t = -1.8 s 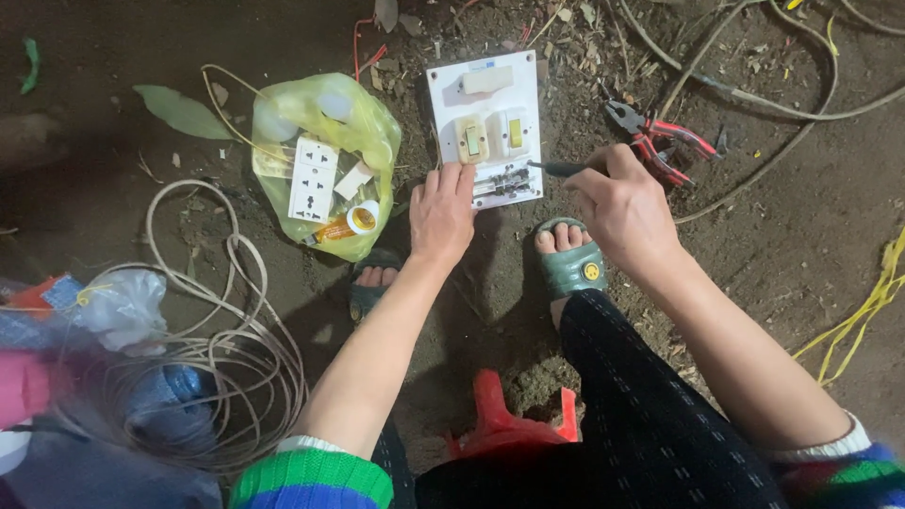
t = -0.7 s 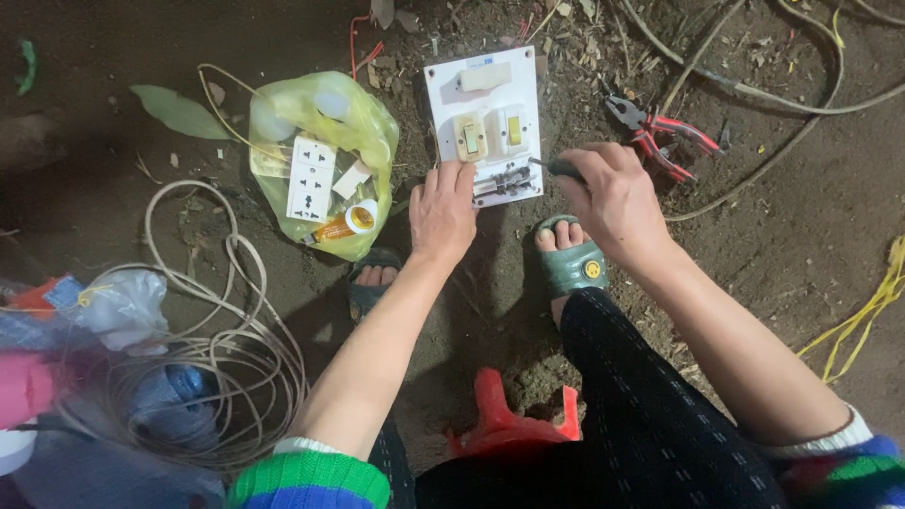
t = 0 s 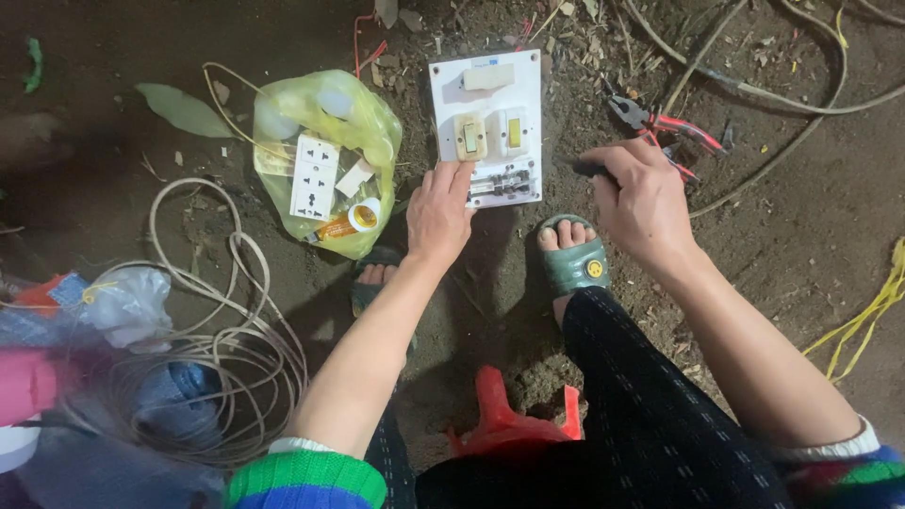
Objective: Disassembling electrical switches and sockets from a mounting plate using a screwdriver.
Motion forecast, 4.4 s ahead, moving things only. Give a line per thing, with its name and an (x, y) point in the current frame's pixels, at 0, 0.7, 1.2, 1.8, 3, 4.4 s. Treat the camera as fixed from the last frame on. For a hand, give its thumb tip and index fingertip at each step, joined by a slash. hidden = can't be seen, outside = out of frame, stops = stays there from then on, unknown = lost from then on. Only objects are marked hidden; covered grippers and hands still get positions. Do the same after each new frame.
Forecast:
white mounting plate with switches: (486, 130) (488, 137) (486, 167) (494, 195) (485, 247) (480, 237)
black-handled screwdriver: (585, 167) (581, 173) (578, 174) (579, 196) (558, 237) (556, 232)
white socket base with exposed metal contacts: (499, 184) (503, 191) (487, 228) (498, 257) (492, 312) (495, 310)
left hand: (468, 211)/(469, 168) (474, 220)/(475, 176) (460, 244)/(461, 204) (470, 273)/(468, 233) (470, 324)/(464, 284) (512, 333)/(498, 278)
right hand: (595, 180)/(583, 158) (594, 182)/(581, 161) (595, 191)/(594, 161) (537, 217)/(544, 215) (521, 277)/(515, 245) (515, 270)/(513, 242)

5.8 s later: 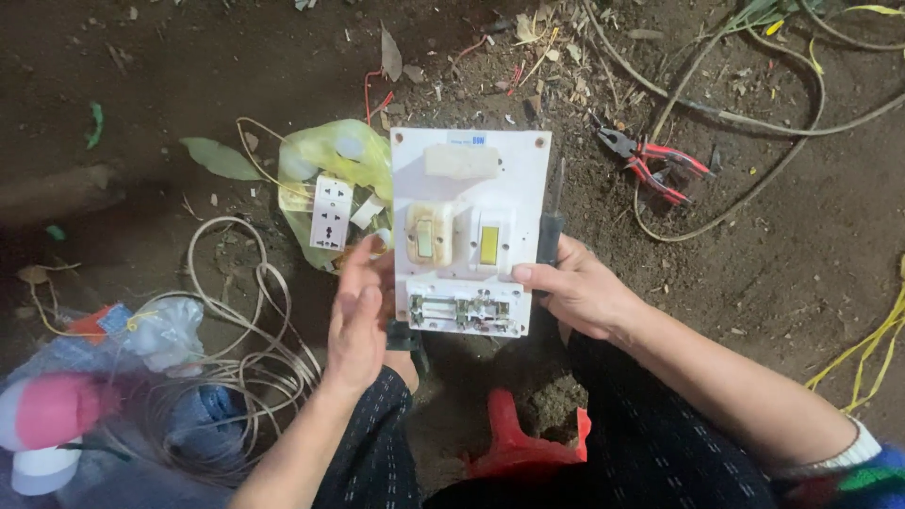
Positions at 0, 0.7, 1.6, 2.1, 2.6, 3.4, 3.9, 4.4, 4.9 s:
white mounting plate with switches: (468, 233) (461, 257) (476, 239) (463, 257) (444, 231) (372, 220) (357, 211) (369, 215) (426, 216)
black-handled screwdriver: (550, 226) (540, 246) (550, 240) (543, 250) (529, 236) (527, 241) (524, 249) (511, 307) (481, 278)
white socket base with exposed metal contacts: (460, 310) (461, 329) (484, 314) (482, 331) (440, 315) (301, 281) (276, 265) (294, 275) (354, 287)
left hand: (388, 296)/(377, 242) (426, 295)/(416, 264) (503, 340)/(482, 281) (497, 353)/(482, 301) (453, 317)/(472, 299) (334, 305)/(311, 255) (319, 291)/(289, 245) (332, 293)/(302, 250) (382, 294)/(355, 252)
right hand: (508, 272)/(498, 246) (507, 290)/(498, 260) (505, 276)/(506, 257) (513, 288)/(506, 259) (482, 276)/(480, 256) (495, 279)/(486, 269) (491, 289)/(484, 276) (469, 334)/(475, 323) (425, 304)/(396, 257)

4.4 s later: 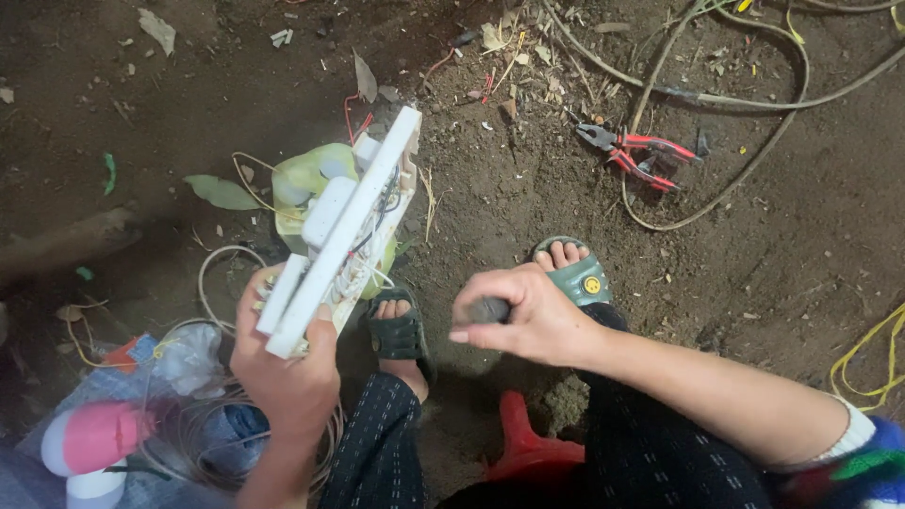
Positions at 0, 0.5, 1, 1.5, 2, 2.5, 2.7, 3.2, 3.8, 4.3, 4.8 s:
white mounting plate with switches: (348, 233) (395, 230) (416, 223) (434, 222) (417, 219) (438, 227) (442, 224) (434, 214) (458, 221) (454, 235) (439, 279)
black-handled screwdriver: (489, 310) (453, 285) (452, 251) (475, 244) (464, 266) (456, 263) (465, 259) (520, 251) (569, 254) (568, 262) (538, 292)
white socket base with exposed metal contacts: (280, 296) (335, 303) (358, 292) (382, 299) (367, 294) (391, 296) (403, 299) (436, 284) (461, 302) (459, 318) (464, 357)
left hand: (318, 310)/(286, 272) (361, 308)/(330, 270) (377, 292)/(352, 262) (393, 293)/(374, 263) (392, 291)/(359, 261) (398, 297)/(380, 264) (420, 280)/(389, 263) (433, 276)/(442, 258) (458, 315)/(431, 273) (454, 328)/(431, 299) (437, 362)/(432, 374)
right hand: (450, 340)/(456, 328) (397, 315)/(370, 271) (408, 273)/(414, 286) (416, 262)/(421, 285) (422, 281)/(408, 272) (417, 286)/(418, 284) (416, 281)/(431, 301) (459, 284)/(456, 258) (520, 295)/(502, 262) (516, 301)/(501, 269) (512, 337)/(501, 320)

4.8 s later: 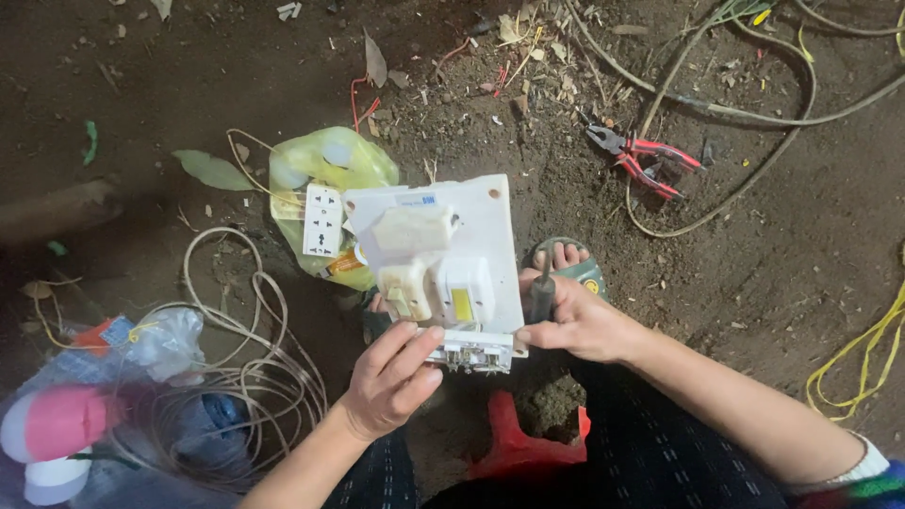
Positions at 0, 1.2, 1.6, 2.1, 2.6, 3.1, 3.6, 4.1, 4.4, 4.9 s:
white mounting plate with switches: (441, 273) (473, 222) (496, 211) (480, 226) (471, 232) (467, 245) (414, 190) (388, 188) (393, 181) (404, 200)
black-handled screwdriver: (542, 291) (554, 254) (568, 246) (553, 251) (542, 253) (542, 257) (612, 181) (512, 252) (483, 345) (496, 290)
white socket base with exposed metal contacts: (468, 353) (404, 326) (256, 272) (299, 214) (288, 218) (220, 255) stops
left hand: (435, 357)/(432, 369) (415, 336)/(389, 303) (294, 282)/(245, 266) (339, 238)/(299, 203) (326, 226)/(282, 200) (406, 289)/(417, 256) (411, 269)/(407, 213) (408, 264)/(401, 211) (411, 263)/(403, 208) (416, 274)/(416, 227)
right hand: (513, 335)/(502, 317) (524, 295)/(518, 262) (535, 281)/(532, 248) (526, 295)/(520, 265) (521, 299)/(516, 270) (525, 300)/(515, 276) (547, 205)/(544, 176) (502, 252)/(482, 180) (464, 323)/(433, 268) (473, 283)/(462, 226)

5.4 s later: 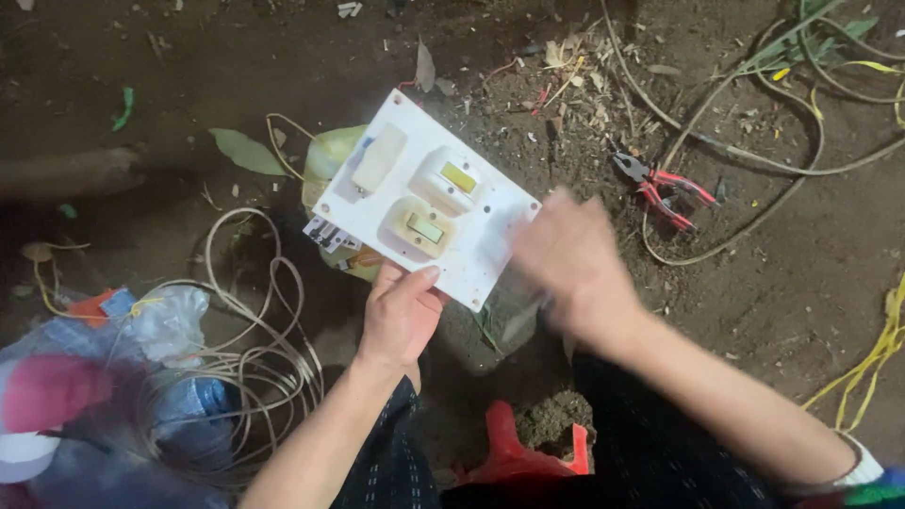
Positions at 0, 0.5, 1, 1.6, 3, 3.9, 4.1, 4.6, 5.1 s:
white mounting plate with switches: (427, 198) (423, 198) (436, 215) (434, 220) (522, 338) (526, 336) (531, 339) (495, 283) (484, 305)
black-handled screwdriver: (537, 307) (523, 342) (554, 255) (592, 332) (614, 340) (610, 329) (612, 325) (598, 284) (579, 291)
left hand: (436, 269)/(438, 223) (425, 269)/(422, 220) (436, 283)/(439, 237) (427, 286)/(427, 226) (463, 324)/(479, 337) (477, 330)/(495, 326) (480, 325)/(491, 325) (472, 328)/(467, 298) (442, 282)/(466, 272)
right hand: (541, 289)/(506, 243) (524, 307)/(498, 273) (535, 256)/(535, 202) (589, 342)/(579, 312) (580, 319)/(565, 304) (573, 302)/(559, 296) (568, 298)/(560, 295) (548, 297)/(535, 272) (531, 305)/(515, 284)

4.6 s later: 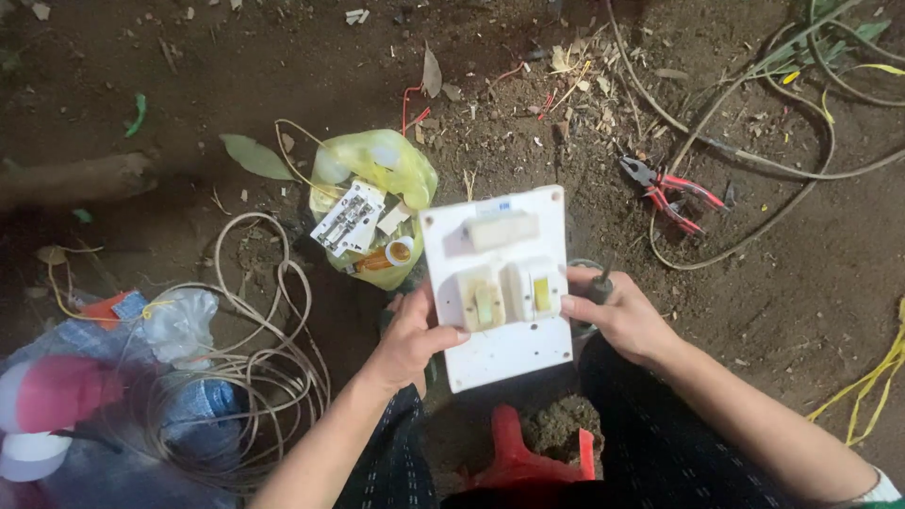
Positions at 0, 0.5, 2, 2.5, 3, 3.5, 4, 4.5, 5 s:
white mounting plate with switches: (498, 287) (487, 309) (388, 323) (351, 339) (358, 350) (360, 311) (355, 315) (357, 311) (377, 309)
black-handled screwdriver: (601, 287) (582, 295) (518, 384) (481, 421) (477, 386) (471, 370) (474, 368) (465, 374) (453, 393)
left hand: (474, 332)/(469, 302) (444, 286)/(469, 276) (333, 368)/(345, 285) (314, 419)/(289, 314) (376, 409)/(340, 343) (360, 372)/(341, 303) (319, 367)/(304, 289) (343, 367)/(323, 296) (342, 364)/(343, 296)
right hand: (551, 301)/(538, 276) (534, 309)/(518, 287) (527, 410)/(503, 357) (503, 451)/(475, 392) (492, 412)/(460, 368) (491, 408)/(459, 336) (496, 391)/(476, 351) (495, 401)/(475, 366) (501, 457)/(500, 412)

